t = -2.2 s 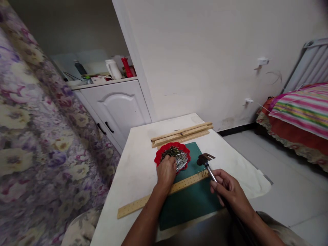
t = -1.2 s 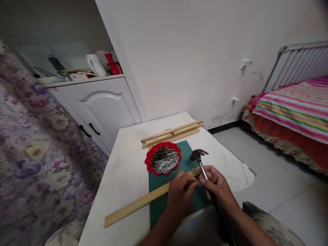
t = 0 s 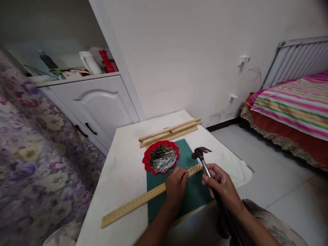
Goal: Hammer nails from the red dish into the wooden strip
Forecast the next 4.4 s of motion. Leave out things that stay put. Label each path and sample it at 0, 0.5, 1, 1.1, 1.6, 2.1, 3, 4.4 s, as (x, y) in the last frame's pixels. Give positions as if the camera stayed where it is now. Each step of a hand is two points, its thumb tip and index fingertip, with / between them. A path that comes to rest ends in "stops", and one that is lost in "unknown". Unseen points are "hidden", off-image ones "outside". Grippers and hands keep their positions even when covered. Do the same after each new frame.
claw hammer: (208, 174) (207, 187) (205, 190) (207, 189) (204, 182) (201, 179) (192, 175) (203, 174)
left hand: (187, 173)/(189, 176) (186, 174)/(188, 178) (185, 175)/(188, 179) (186, 175)/(188, 179) (183, 176)/(186, 176) (164, 164)/(165, 164) (167, 167)/(169, 169) (184, 172)/(185, 174)
right hand: (204, 174)/(203, 171) (202, 189)/(203, 188) (201, 192)/(203, 191) (201, 192)/(203, 191) (201, 184)/(202, 182) (197, 181)/(198, 179) (186, 177)/(188, 171) (198, 173)/(198, 170)

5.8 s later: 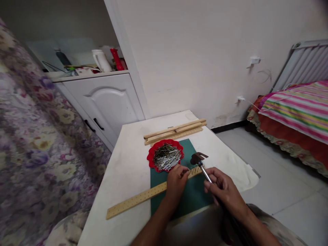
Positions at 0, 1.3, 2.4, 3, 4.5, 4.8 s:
claw hammer: (209, 180) (208, 177) (208, 177) (215, 172) (207, 186) (210, 181)
steel nail: hidden hidden (196, 177) (190, 170) hidden hidden
left hand: (188, 173)/(190, 173) (167, 165)/(168, 166) (191, 175)/(192, 179) (191, 173)/(192, 176) stops
right hand: (205, 181)/(205, 180) (205, 178)/(204, 176) (201, 178)/(202, 171) (209, 172)/(208, 168) (205, 187)/(206, 189) (207, 183)/(207, 183)

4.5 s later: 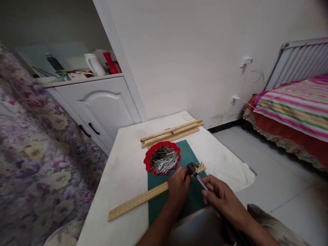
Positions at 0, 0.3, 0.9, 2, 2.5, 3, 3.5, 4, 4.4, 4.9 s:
claw hammer: (204, 188) (207, 182) (204, 181) (202, 178) (202, 180) (205, 177) (205, 178) (200, 188) (200, 187) (202, 183)
steel nail: hidden hidden hidden (190, 182) (193, 181) (184, 170) (185, 171) hidden hidden hidden
left hand: (187, 175)/(189, 178) (188, 177)/(191, 178) (165, 167)/(164, 168) (183, 179)/(184, 184) (188, 179)/(189, 181) (184, 170)/(187, 172) (185, 171)/(188, 173) (184, 172)/(186, 176) (184, 172)/(186, 175) (171, 172)/(173, 173)
right hand: (202, 189)/(204, 191) (204, 185)/(204, 184) (201, 183)/(201, 184) (196, 181)/(197, 174) (195, 180)/(197, 174) (199, 177)/(200, 173) (199, 179)/(199, 174) (195, 189)/(196, 187) (196, 189)/(196, 187) (197, 183)/(198, 182)

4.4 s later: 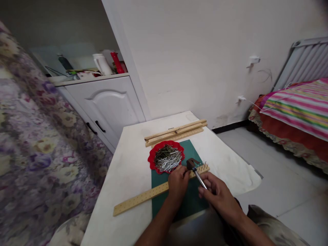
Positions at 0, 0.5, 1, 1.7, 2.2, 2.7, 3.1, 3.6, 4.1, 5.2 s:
claw hammer: (204, 187) (206, 182) (205, 183) (207, 179) (209, 176) (210, 176) (210, 177) (209, 186) (206, 192) (206, 182)
steel nail: hidden hidden hidden (195, 178) (198, 180) (186, 173) (188, 174) (189, 174) hidden hidden
left hand: (187, 171)/(190, 175) (174, 171)/(176, 172) (169, 168)/(169, 170) (188, 182)/(189, 185) (195, 181)/(195, 180) (186, 174)/(187, 176) (189, 174)/(191, 176) (189, 174)/(191, 177) (187, 176)/(188, 180) (169, 168)/(168, 172)
right hand: (200, 188)/(200, 186) (200, 183)/(202, 181) (199, 183)/(201, 182) (199, 180)/(202, 174) (204, 177)/(204, 172) (204, 176)/(204, 172) (203, 177)/(204, 173) (204, 189)/(203, 185) (203, 196)/(203, 195) (201, 184)/(202, 183)

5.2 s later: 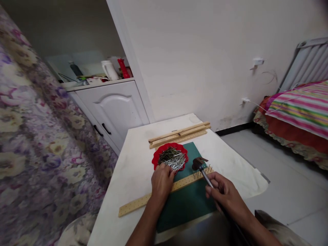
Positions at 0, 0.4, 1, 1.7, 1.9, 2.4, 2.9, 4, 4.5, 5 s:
steel nail: hidden hidden hidden (197, 180) (194, 178) (189, 173) (190, 173) (191, 174) hidden hidden
left hand: (173, 170)/(172, 174) (172, 170)/(171, 174) (184, 180)/(185, 185) (195, 182)/(193, 180) (190, 177)/(191, 177) (189, 173)/(192, 176) (190, 174)/(192, 177) (189, 176)/(192, 177) (172, 170)/(172, 172) (173, 170)/(173, 172)
right hand: (206, 186)/(206, 186) (205, 186)/(206, 185) (198, 181)/(200, 176) (201, 178)/(202, 174) (200, 178)/(201, 175) (203, 179)/(204, 175) (204, 185)/(204, 181) (204, 191)/(203, 188) (204, 186)/(205, 185) (203, 187)/(204, 186)

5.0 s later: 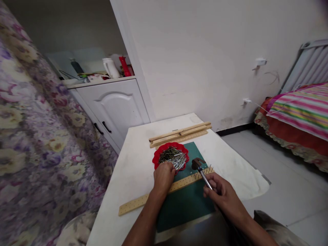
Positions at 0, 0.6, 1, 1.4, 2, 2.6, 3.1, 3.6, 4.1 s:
claw hammer: (209, 186) (209, 183) (211, 180) (213, 180) (213, 181) (210, 195) (211, 194) (216, 186) (215, 182)
steel nail: hidden hidden (201, 184) (193, 178) (190, 176) hidden hidden hidden hidden
left hand: (174, 169)/(173, 172) (182, 174)/(184, 176) (199, 187)/(200, 189) (193, 179)/(194, 181) (190, 178)/(192, 181) (189, 180)/(191, 183) (189, 180)/(190, 184) (188, 186)/(191, 181) (187, 185)/(193, 181)
right hand: (205, 188)/(205, 186) (203, 184)/(204, 179) (206, 182)/(207, 176) (206, 180)/(207, 176) (207, 181)/(208, 177) (206, 200)/(208, 198) (207, 199)/(206, 197) (211, 187)/(210, 184) (211, 184)/(210, 182)

